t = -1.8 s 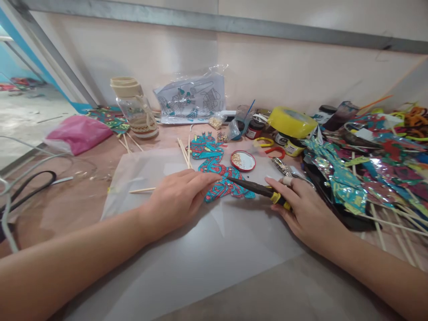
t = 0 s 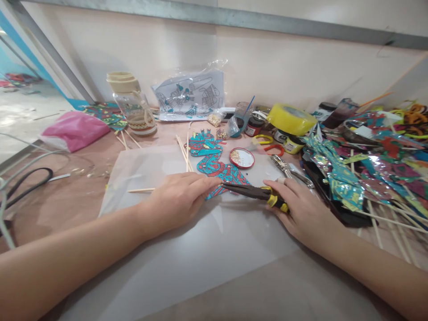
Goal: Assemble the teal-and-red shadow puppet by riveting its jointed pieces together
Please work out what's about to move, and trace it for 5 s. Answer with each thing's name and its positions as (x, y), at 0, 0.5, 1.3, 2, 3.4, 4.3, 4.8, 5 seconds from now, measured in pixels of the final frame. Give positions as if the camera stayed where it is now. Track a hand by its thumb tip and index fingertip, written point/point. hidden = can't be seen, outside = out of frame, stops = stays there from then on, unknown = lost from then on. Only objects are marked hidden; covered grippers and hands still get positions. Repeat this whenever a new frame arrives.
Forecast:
yellow-and-black needle-nose pliers: (266, 194) (270, 196) (303, 207) (257, 171) (257, 173) stops
left hand: (209, 190)/(218, 185) (211, 195)/(223, 192) (210, 188)/(219, 182) (204, 179)/(214, 172) stops
right hand: (267, 204)/(265, 185) (267, 203)/(270, 191) (299, 201)/(283, 191) (259, 179)/(256, 163) (257, 179)/(254, 164) (257, 180)/(254, 166) (259, 178)/(255, 165) (262, 176)/(261, 166)

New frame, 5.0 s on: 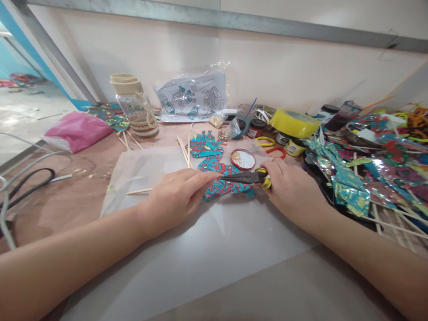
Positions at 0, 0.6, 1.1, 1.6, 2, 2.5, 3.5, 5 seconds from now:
yellow-and-black needle-nose pliers: (258, 177) (259, 180) (258, 187) (258, 186) (239, 218) stops
thin bamboo stick: (149, 190) (148, 183) (145, 179) (142, 185) (150, 183) (151, 182) (154, 184) (154, 184)
left hand: (206, 184)/(216, 177) (209, 180)/(208, 178) (208, 179)/(209, 178) (204, 175)/(207, 171) (212, 183)/(213, 180) (211, 184)/(214, 184) (213, 187)/(215, 186) (212, 191)/(214, 192)
right hand: (264, 179)/(263, 169) (262, 183)/(262, 179) (257, 193)/(260, 192) (256, 194)/(260, 188) (269, 235)/(257, 210) (246, 202)/(244, 210) (225, 187)/(222, 188) (227, 192)/(224, 194)

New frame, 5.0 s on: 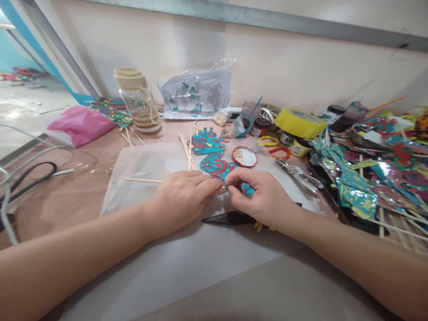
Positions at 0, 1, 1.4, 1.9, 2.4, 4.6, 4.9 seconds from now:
yellow-and-black needle-nose pliers: (243, 218) (243, 218) (243, 218) (243, 218) (243, 218) (255, 214) (259, 198)
left hand: (216, 190)/(217, 191) (218, 189)/(218, 188) (213, 189)/(215, 191) (216, 185)/(215, 186) (218, 186)/(217, 188) (218, 183)/(218, 184) (209, 172)/(213, 173)
right hand: (231, 191)/(228, 193) (233, 189)/(230, 192) (229, 190)/(228, 191) (227, 179)/(229, 187) (224, 181)/(227, 184) (278, 216)/(263, 208) (278, 215)/(263, 191)

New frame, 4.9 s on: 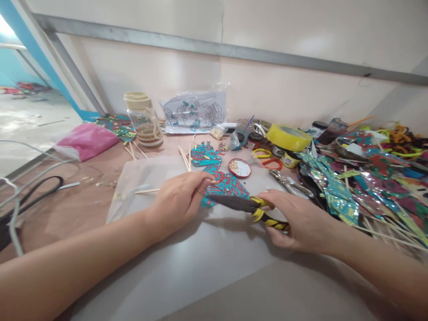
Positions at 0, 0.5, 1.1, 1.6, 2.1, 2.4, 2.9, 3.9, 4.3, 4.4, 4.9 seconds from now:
yellow-and-black needle-nose pliers: (254, 207) (274, 180) (237, 165) (260, 164) (262, 163) (263, 162) (264, 164) (258, 171) (258, 174) (260, 167) (269, 161)
thin bamboo stick: (156, 190) (119, 162) (75, 139) (104, 175) (103, 174) (98, 172) (91, 177) (76, 163) (70, 156) (73, 160) (88, 181)
left hand: (209, 184)/(212, 184) (201, 169)/(203, 178) (190, 121)/(198, 132) (209, 159)/(218, 153) (206, 154)/(223, 149) (203, 152)/(219, 149) (201, 151)/(217, 156) (199, 140)/(210, 132) (195, 138)/(212, 133) (195, 135)/(212, 137) (206, 149)/(221, 152)
right hand: (272, 223)/(257, 200) (263, 195)/(258, 194) (233, 171)/(219, 157) (263, 168)/(254, 153) (265, 168)/(257, 154) (265, 167)/(257, 153) (266, 166)/(263, 158) (259, 174)/(253, 168) (251, 176)/(250, 173) (255, 171)/(252, 167) (269, 165)/(263, 154)

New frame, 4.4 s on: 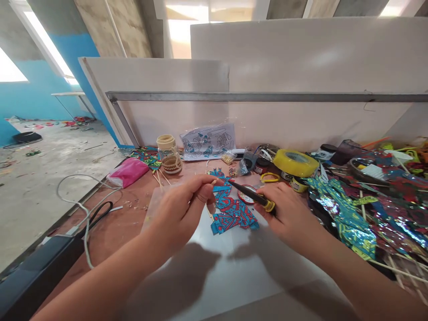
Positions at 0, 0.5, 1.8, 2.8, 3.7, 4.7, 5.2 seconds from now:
yellow-and-black needle-nose pliers: (262, 201) (269, 196) (259, 212) (261, 225) (235, 246) stops
thin bamboo stick: (148, 210) (153, 221) (146, 207) hidden (192, 219) stops
left hand: (209, 188)/(221, 186) (216, 197)/(227, 196) (209, 193)/(215, 185) (212, 187)/(218, 183) (235, 218)/(236, 215) (239, 226)/(237, 226) (235, 230)/(237, 228)
right hand: (257, 205)/(255, 200) (269, 200)/(263, 190) (261, 218)/(254, 210) (259, 235)/(255, 225) (245, 217)/(240, 213) (247, 225)/(244, 228) (242, 228)/(243, 229)

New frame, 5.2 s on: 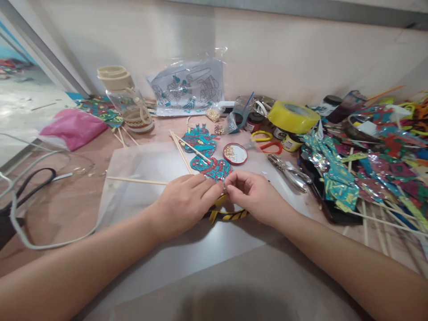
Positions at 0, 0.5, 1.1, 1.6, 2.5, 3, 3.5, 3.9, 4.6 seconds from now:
right hand: (225, 190)/(226, 192) (232, 185)/(229, 185) (231, 190)/(227, 195) (227, 191)/(225, 193) (230, 186)/(225, 187) (236, 181)/(231, 183) (234, 186)/(229, 188) (234, 192)/(231, 200) (232, 191)/(234, 203)

